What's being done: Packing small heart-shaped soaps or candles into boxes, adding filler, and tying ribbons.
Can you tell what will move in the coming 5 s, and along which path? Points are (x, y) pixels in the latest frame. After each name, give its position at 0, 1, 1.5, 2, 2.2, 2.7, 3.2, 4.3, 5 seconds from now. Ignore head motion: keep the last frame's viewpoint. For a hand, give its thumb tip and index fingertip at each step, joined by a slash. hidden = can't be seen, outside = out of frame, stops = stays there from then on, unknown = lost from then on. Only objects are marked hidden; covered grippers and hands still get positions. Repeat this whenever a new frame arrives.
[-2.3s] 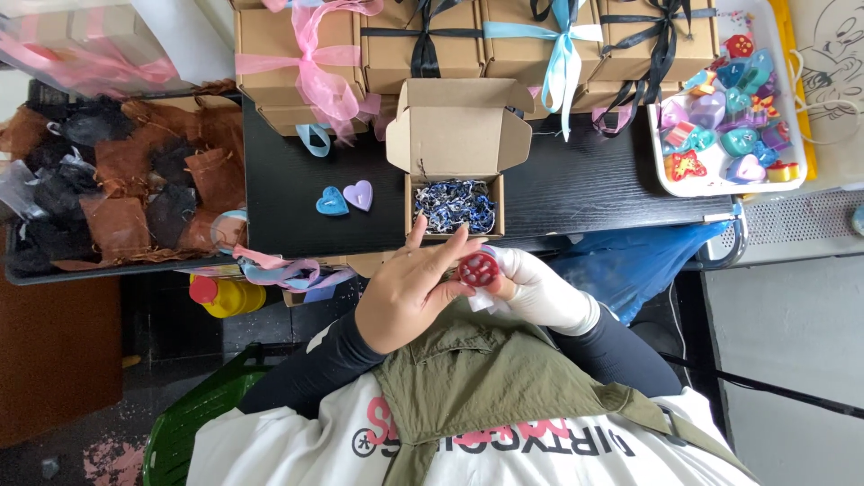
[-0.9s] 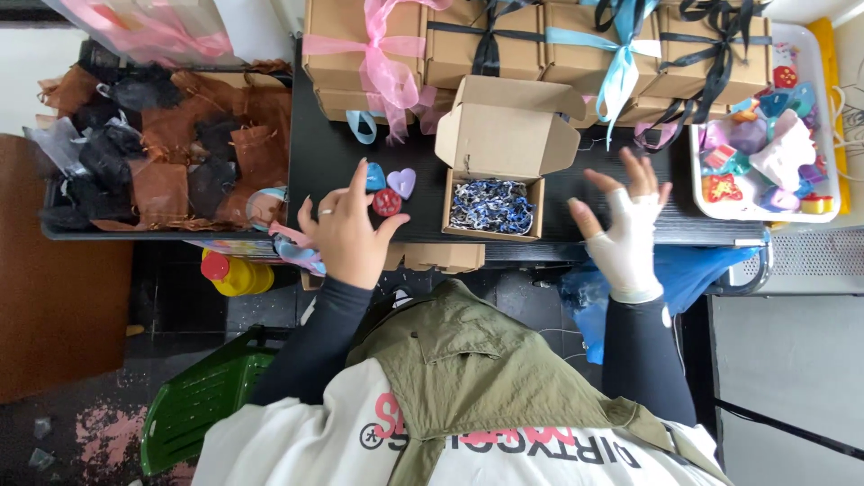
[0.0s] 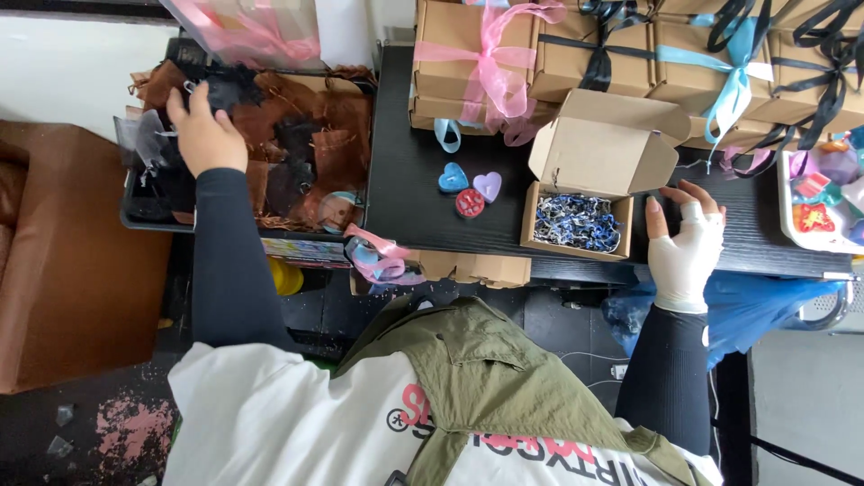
light gray organza pouch: hidden (275, 100) (275, 100) (275, 100) (275, 100) (275, 100) (275, 100) (292, 112) (302, 90)
black organza pouch: hidden hidden hidden hidden (287, 105) (280, 96) (321, 74) hidden hidden
black organza pouch: (229, 86) (235, 83) (246, 108) hidden hidden hidden hidden hidden hidden
left hand: (220, 111)/(204, 86) (242, 96)/(234, 92) (240, 113)/(251, 85) (296, 124)/(288, 122) (273, 104)/(265, 108) (243, 97)/(244, 97) (334, 112)/(314, 73) (290, 118)/(270, 117) (274, 82)/(274, 76)

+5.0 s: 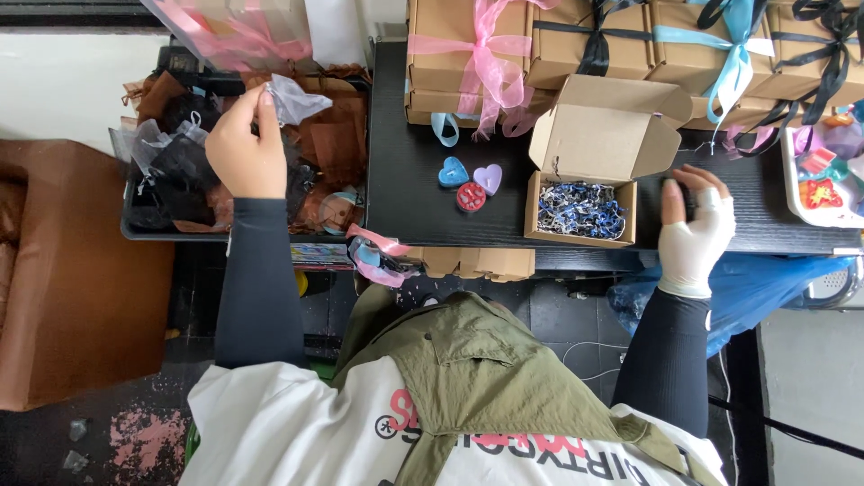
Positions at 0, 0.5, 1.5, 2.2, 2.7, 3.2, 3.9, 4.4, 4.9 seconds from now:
round red candle: (470, 197) (470, 197) (470, 197) (470, 197) (470, 197) (470, 197) hidden hidden (480, 244)
light gray organza pouch: (296, 101) (438, 254) (451, 267) (448, 259) (445, 263) (442, 276) (402, 244) (402, 246) (435, 246)
black organza pouch: hidden hidden hidden hidden (392, 267) (393, 320) hidden hidden hidden
left hand: (265, 93)/(265, 87) (410, 223)/(426, 211) (439, 270)/(423, 263) (433, 278)/(403, 270) (381, 235)/(389, 236) (418, 259)/(464, 246) (415, 274)/(411, 250) (402, 269)/(402, 240) (427, 263)/(428, 232)
right hand: (666, 189)/(672, 182) (574, 243)/(566, 242) (479, 259)/(491, 248) (476, 255)/(492, 244) (486, 251)/(500, 230) (480, 273)/(479, 259) (464, 237)/(457, 199) (484, 216)/(463, 182) (475, 270)/(483, 209)

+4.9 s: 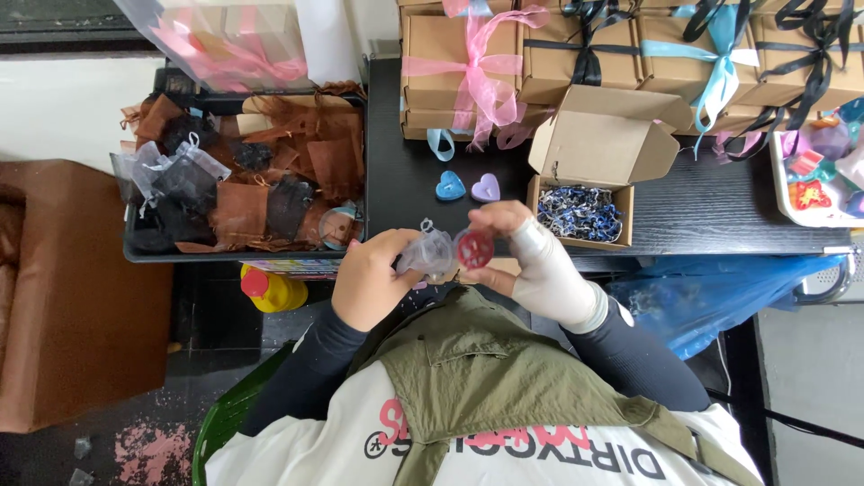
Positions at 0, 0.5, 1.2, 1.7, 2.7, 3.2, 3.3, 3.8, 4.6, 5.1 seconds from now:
round red candle: (473, 248) (501, 258) (524, 247) (554, 258) (517, 297) (515, 281) (509, 273) (546, 277) (582, 258) (591, 218)
light gray organza pouch: (428, 252) (479, 258) (526, 244) (559, 247) (529, 286) (525, 267) (515, 266) (551, 270) (587, 251) (594, 211)
left hand: (421, 269)/(420, 238) (471, 279)/(470, 240) (541, 262)/(522, 234) (562, 289)/(539, 240) (521, 276)/(507, 284) (489, 230)/(503, 227) (470, 221)/(488, 219) (494, 226)/(508, 233) (566, 295)/(533, 202) (534, 239)/(532, 234)
right hand: (469, 274)/(474, 214) (495, 291)/(512, 242) (537, 293)/(549, 253) (574, 265)/(592, 246) (555, 286)/(556, 283) (560, 275)/(565, 254) (559, 283)/(569, 263) (600, 302)/(622, 287) (581, 249)/(579, 231) (597, 195)/(591, 181)

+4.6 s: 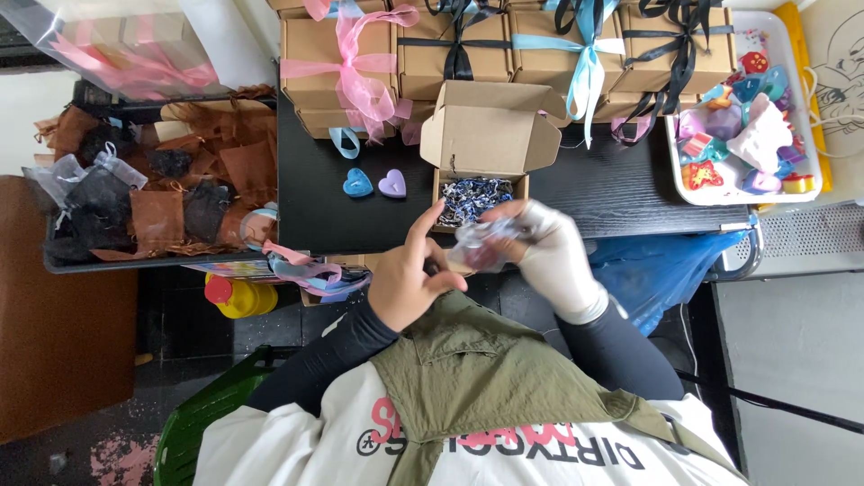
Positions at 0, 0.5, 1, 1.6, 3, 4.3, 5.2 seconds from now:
round red candle: (483, 252) (498, 213) (488, 221) hidden hidden hidden (491, 218)
blue heart candle: (356, 184) (356, 184) (356, 184) (356, 184) (458, 257) (456, 243) (486, 270)
light gray organza pouch: (483, 246) (497, 206) (481, 217) (473, 217) (485, 198) stops
black organza pouch: hidden hidden hidden hidden (397, 274) (409, 223) (441, 286)
left hand: (470, 289)/(433, 201) (449, 236)/(446, 231) (448, 240)/(445, 239) (366, 197)/(323, 157) (396, 230)/(363, 176) (417, 229)/(395, 236) (404, 251)/(425, 266)
right hand: (486, 244)/(483, 226) (504, 190)/(496, 177) (496, 205)/(482, 196) (487, 223)/(487, 204) (458, 288)/(437, 242) (453, 274)/(438, 229) (491, 302)/(463, 258)

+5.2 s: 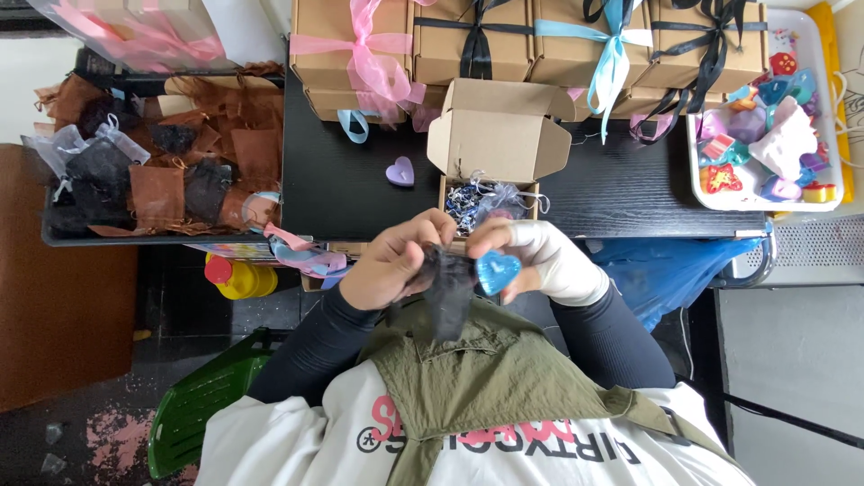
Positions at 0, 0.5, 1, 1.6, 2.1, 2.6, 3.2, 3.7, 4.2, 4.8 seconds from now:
blue heart candle: (495, 271) (488, 267) (492, 252) (464, 263) (448, 256) (438, 286) (419, 261) (460, 252) (518, 190) (474, 225)
black organza pouch: (448, 286) (431, 270) (438, 256) (448, 265) (451, 253) (443, 281) (424, 265) (468, 250) (525, 185) (478, 209)
left hand: (413, 249)/(433, 264) (401, 239)/(460, 209) (455, 281)/(435, 254) (472, 282)/(460, 243) (479, 277)/(451, 240) (450, 250)/(440, 259) (395, 214)/(427, 202) (445, 209)/(461, 202) (473, 241)/(462, 234) (472, 241)/(457, 238)
right hand: (500, 304)/(472, 258) (486, 297)/(473, 249) (482, 283)/(487, 234) (468, 290)/(455, 237) (469, 284)/(477, 265) (465, 298)/(489, 272) (483, 293)/(506, 286) (460, 277)/(460, 243) (518, 194)/(531, 178) (469, 220)/(488, 204)

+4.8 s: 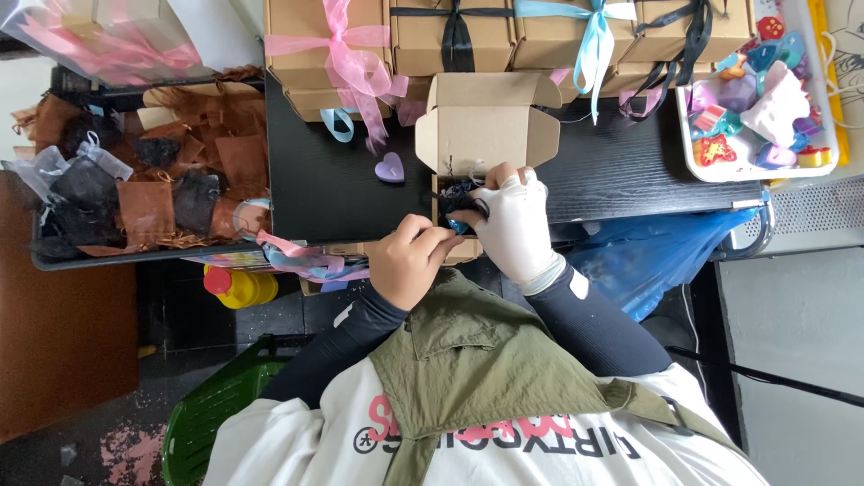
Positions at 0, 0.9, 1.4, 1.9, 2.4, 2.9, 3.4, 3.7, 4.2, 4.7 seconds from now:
purple heart candle: (389, 167) (384, 171) (470, 252) (488, 270) (483, 258) (508, 261) (472, 273) (498, 292) (499, 279) (499, 264)
black organza pouch: hidden hidden hidden (402, 216) (460, 205) (460, 252) (460, 243) (451, 271) (442, 268) (439, 244)
left hand: (459, 239)/(444, 237) (398, 189)/(381, 155) (469, 273)/(475, 224) (430, 224)/(412, 148) (449, 232)/(417, 161) (431, 232)/(437, 215) (449, 235)/(448, 228) (413, 225)/(425, 247) (445, 298)/(475, 236) (454, 273)/(449, 230)
right hand: (455, 217)/(473, 200) (457, 256)/(458, 212) (483, 262)/(457, 216) (497, 291)/(481, 242) (484, 282)/(474, 235) (512, 282)/(495, 244) (480, 298)/(463, 259) (510, 308)/(482, 272) (505, 300)/(459, 283) (502, 303)/(495, 251)

